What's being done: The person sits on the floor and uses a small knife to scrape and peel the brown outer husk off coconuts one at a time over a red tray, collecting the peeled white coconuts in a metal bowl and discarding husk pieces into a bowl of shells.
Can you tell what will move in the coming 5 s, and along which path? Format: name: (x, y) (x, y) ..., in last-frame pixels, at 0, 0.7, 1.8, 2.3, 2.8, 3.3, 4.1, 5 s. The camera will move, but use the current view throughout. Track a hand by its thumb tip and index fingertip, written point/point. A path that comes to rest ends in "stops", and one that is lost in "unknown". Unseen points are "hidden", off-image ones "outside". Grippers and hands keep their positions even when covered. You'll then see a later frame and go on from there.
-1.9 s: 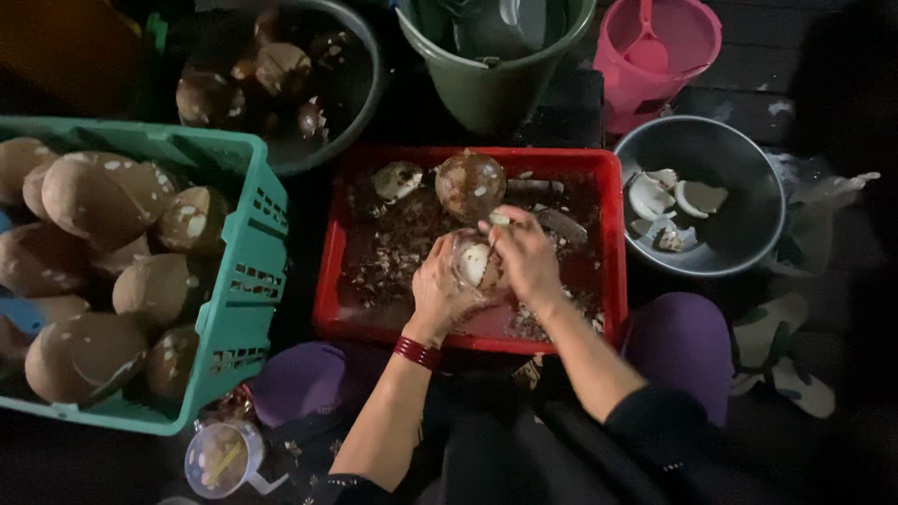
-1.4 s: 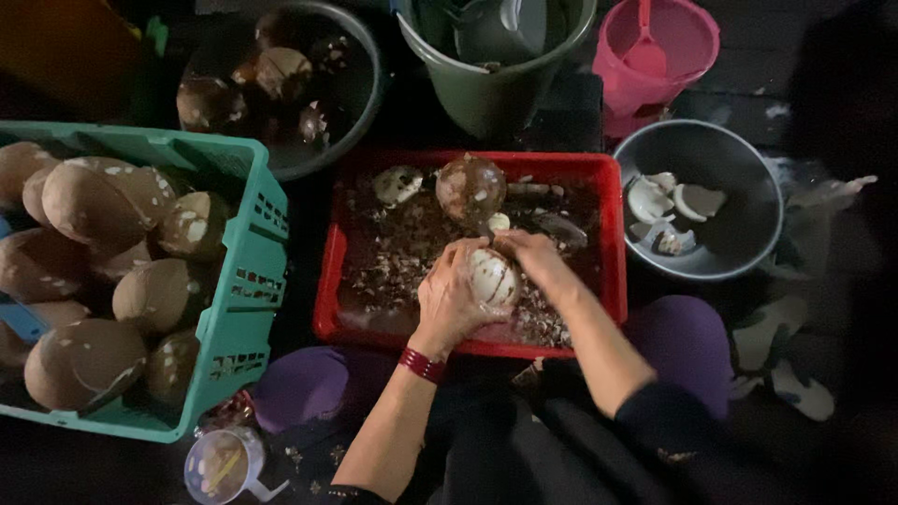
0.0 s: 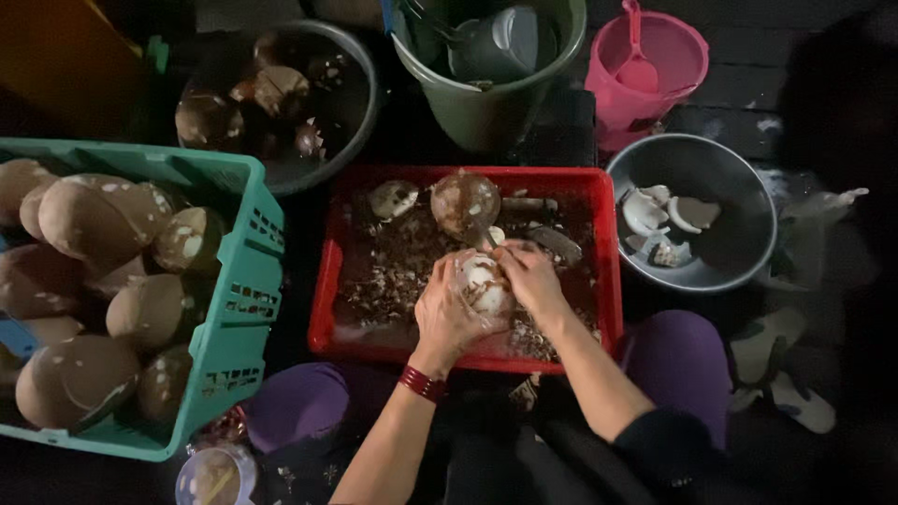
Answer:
mostly peeled white coconut: (483, 286) (489, 285) (481, 285) (478, 280) (478, 285) (478, 288) (464, 293) (467, 287)
small peeling knife: (487, 237) hidden (505, 234) (504, 237) (502, 240) (507, 236) (492, 243) (476, 246)
left hand: (501, 309)/(467, 253) (504, 320)/(471, 252) (514, 320)/(471, 249) (500, 297)/(464, 251) (514, 320)/(470, 258) (473, 316)/(494, 275) (492, 329)/(434, 264) (492, 312)/(456, 258)
right hand: (493, 253)/(488, 255) (502, 256)/(496, 257) (508, 254)/(510, 255) (491, 256)/(483, 262) (513, 254)/(504, 253) (519, 249)/(509, 251) (497, 254)/(486, 254) (484, 255)/(481, 261)

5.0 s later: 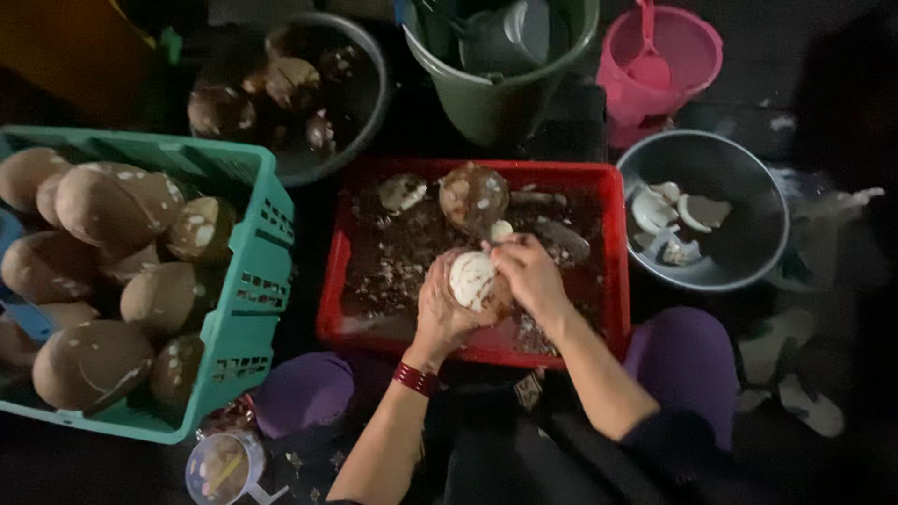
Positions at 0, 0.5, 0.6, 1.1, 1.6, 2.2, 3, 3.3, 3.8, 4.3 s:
mostly peeled white coconut: (474, 281) (480, 277) (460, 273) (459, 283) (436, 260) (419, 263) (429, 255) (432, 256) (421, 250) (416, 239)
small peeling knife: (484, 240) (520, 256) (518, 262) (557, 301) (557, 301) (557, 301) (557, 301) (557, 301) (557, 301) hidden
long dark knife: (536, 198) (536, 198) (536, 198) (536, 198) (530, 199) (550, 194) (498, 260) (457, 267) (446, 262) (443, 259)
left hand: (499, 306)/(463, 252) (509, 305)/(457, 259) (480, 292)/(425, 253) (406, 264)/(462, 253) (399, 279)/(423, 254) (360, 264)/(413, 236) (385, 271)/(414, 238) (390, 274)/(423, 247) (379, 252)/(403, 230) (386, 242)/(412, 227)
right hand: (492, 249)/(489, 255) (522, 260)/(534, 252) (514, 262)/(524, 248) (466, 322)/(470, 237) (546, 211)/(546, 194) (575, 213)/(584, 188) (504, 320)/(499, 292) (471, 306)/(474, 317) (487, 323)/(479, 303) (488, 311)/(498, 314)

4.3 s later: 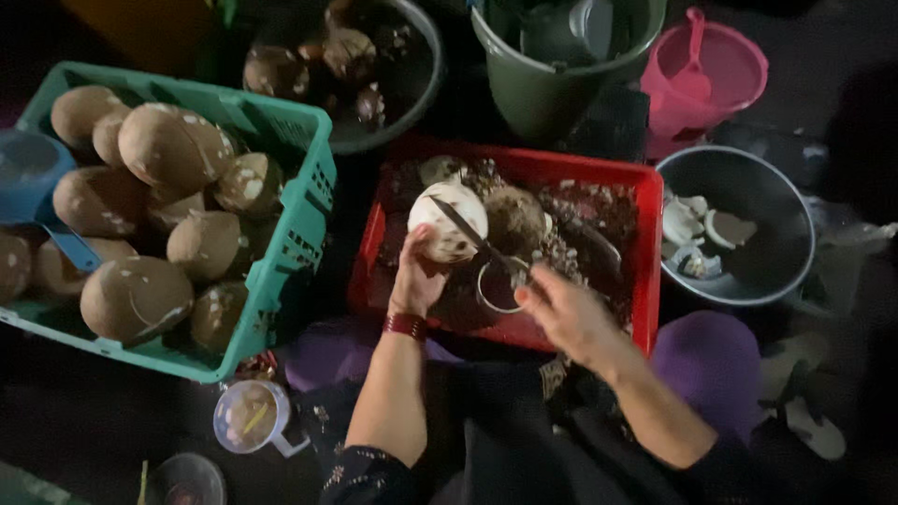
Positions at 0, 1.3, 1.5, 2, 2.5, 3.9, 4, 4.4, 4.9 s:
mostly peeled white coconut: (448, 223) (386, 47) (379, 75) (418, 139) (425, 180) (364, 129) (371, 126) (393, 106) (652, 193)
long dark knife: (480, 241) hidden hidden hidden hidden hidden hidden hidden (558, 224)
left hand: (420, 222)/(444, 211) (406, 68)/(349, 17) (382, 77)/(351, 43) (384, 134)/(398, 127) (371, 164)/(396, 141) (334, 134)/(318, 120) (333, 132)/(314, 114) (376, 135)/(348, 93) (580, 205)/(564, 138)
right hand: (520, 297)/(527, 303) (402, 70)/(400, 13) (395, 108)/(365, 6) (442, 120)/(403, 94) (456, 206)/(434, 169) (409, 112)/(419, 124) (406, 101)/(417, 90) (428, 98)/(432, 63) (678, 188)/(659, 184)

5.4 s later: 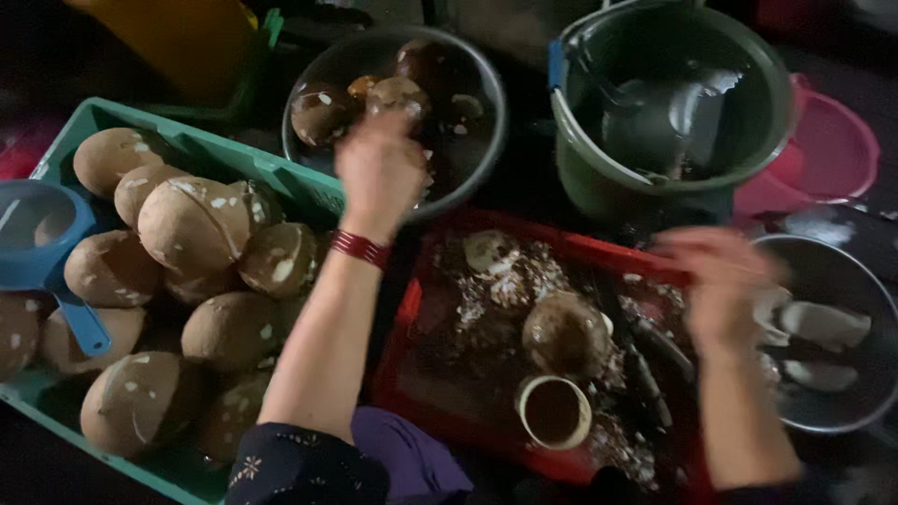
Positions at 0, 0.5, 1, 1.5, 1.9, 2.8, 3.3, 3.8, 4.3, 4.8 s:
small peeling knife: (650, 390) hidden hidden hidden hidden (623, 339) (631, 342) (634, 364) (648, 381) (565, 335)
wet dark brown coconut: (464, 111) (468, 120) (431, 111) (426, 111) (447, 119) (560, 393) (556, 387) stops
round speckled brown coconut: (565, 335) (565, 335) (565, 335) (565, 335) (565, 335) (565, 335) (565, 335) (564, 303) (437, 305) (435, 318)
left hand: (407, 152)/(409, 120) (375, 159)/(374, 145) (398, 131)/(416, 114) (455, 149)/(381, 96) (471, 157)/(400, 105) (566, 433)/(528, 324) (569, 422)/(539, 344) (579, 339)/(569, 259) (468, 315)/(417, 252) (563, 409)/(543, 338)
right hand: (685, 254)/(673, 245) (451, 145)/(440, 99) (460, 90)/(438, 68) (451, 87)/(433, 91) (487, 125)/(471, 122) (592, 376)/(608, 327) (641, 375)/(639, 343) (660, 372)/(651, 343) (646, 344)/(630, 329) (583, 367)/(571, 353)

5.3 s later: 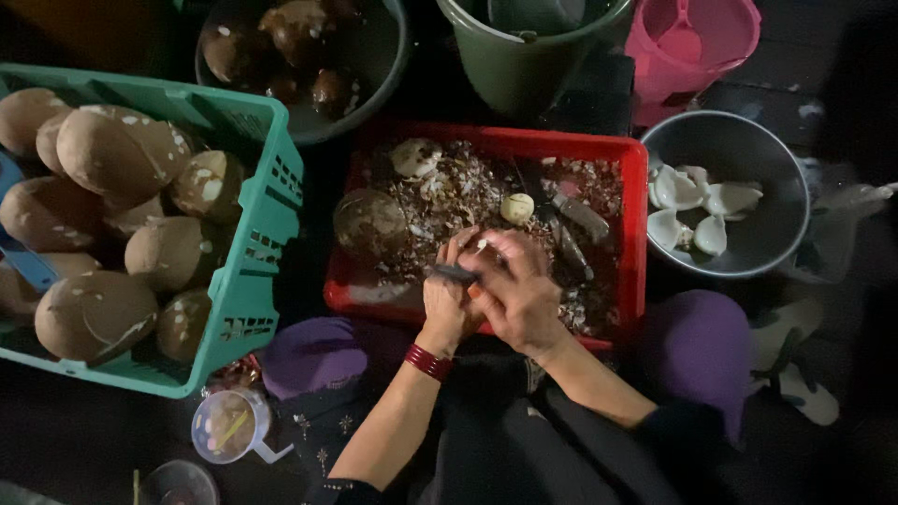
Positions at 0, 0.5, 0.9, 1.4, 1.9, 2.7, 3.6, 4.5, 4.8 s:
small peeling knife: (455, 274) (490, 229) (502, 216) (496, 232) (473, 244) (506, 209) (508, 207) (513, 213) (514, 215)
wet dark brown coconut: (484, 267) (489, 264) (495, 267) (497, 269) (489, 283) (499, 256) (501, 269) stops
left hand: (510, 282)/(478, 224) (511, 293)/(481, 234) (511, 300)/(480, 239) (510, 301)/(486, 237) (505, 295)/(483, 232) (509, 293)/(478, 230) (506, 309)/(496, 234) (515, 281)/(498, 227) (512, 287)/(481, 231)
right hand: (492, 259)/(495, 243) (506, 246)/(494, 242) (501, 247)/(491, 238) (502, 250)/(499, 236) (504, 248)/(506, 243) (505, 235)/(500, 226) (520, 219)/(507, 219) (496, 251)/(493, 239) (520, 223)/(509, 219)

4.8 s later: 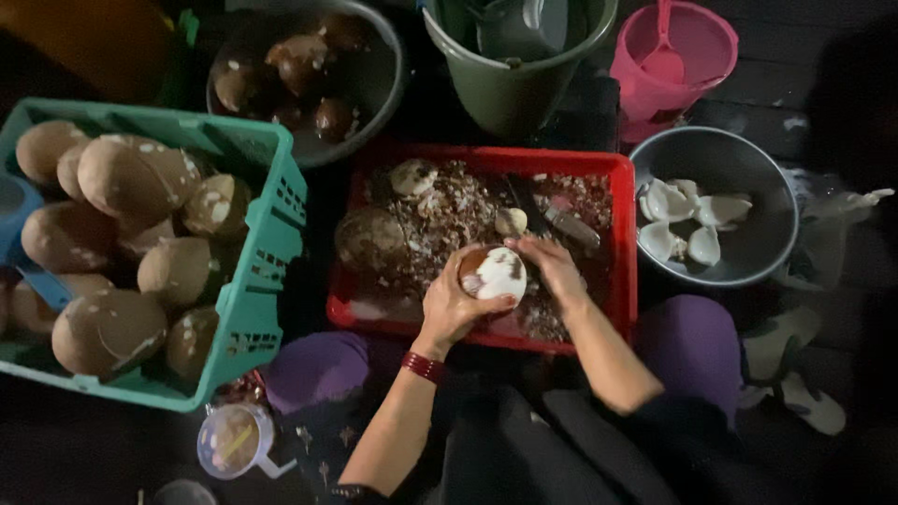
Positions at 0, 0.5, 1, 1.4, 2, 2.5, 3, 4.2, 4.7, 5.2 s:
small peeling knife: (509, 229) (488, 234) (492, 235) (513, 222) (485, 238) (498, 235) (508, 221) hidden (497, 232) (477, 250)
left hand: (509, 297)/(477, 244) (513, 302)/(486, 244) (514, 311)/(484, 245) (499, 293)/(501, 229) (496, 295)/(481, 246) (510, 312)/(483, 255) (510, 312)/(493, 249) (511, 306)/(495, 239) (512, 308)/(486, 245) (512, 287)/(485, 237)
right hand: (515, 236)/(505, 233) (504, 256)/(500, 256) (495, 254)/(496, 255) (521, 244)/(517, 245) (495, 255)/(491, 258) (501, 242)/(492, 240) (513, 238)/(500, 236) (512, 243)/(500, 245) (499, 242)/(492, 252) (492, 253)/(499, 259)

